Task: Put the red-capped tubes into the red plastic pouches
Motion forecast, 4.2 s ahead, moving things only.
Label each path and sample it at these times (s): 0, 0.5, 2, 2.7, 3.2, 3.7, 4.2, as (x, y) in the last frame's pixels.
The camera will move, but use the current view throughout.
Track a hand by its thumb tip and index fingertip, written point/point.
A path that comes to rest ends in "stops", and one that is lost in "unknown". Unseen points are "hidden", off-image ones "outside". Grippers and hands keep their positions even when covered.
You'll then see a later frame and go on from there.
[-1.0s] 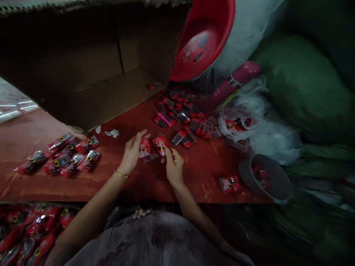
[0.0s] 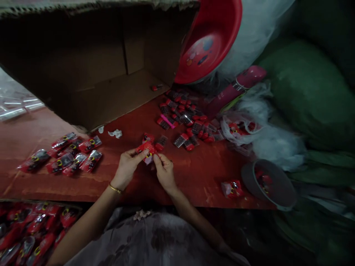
red printed plastic pouch: (147, 151) (142, 151) (154, 153) (159, 158) (158, 156) (155, 153) (153, 153)
red-capped clear tube: (161, 143) (162, 142) (175, 164) (174, 170) (173, 168) (170, 167) (168, 168)
left hand: (149, 150)/(148, 148) (142, 149)/(142, 149) (152, 150)/(149, 153) (157, 154)/(155, 156) (164, 162)/(161, 157) (159, 156)/(158, 157) (161, 158)/(160, 162)
right hand: (156, 155)/(151, 158) (164, 144)/(159, 139) (179, 166)/(176, 166) (179, 172)/(176, 174) (175, 171)/(171, 170) (173, 170)/(169, 169) (170, 172)/(167, 170)

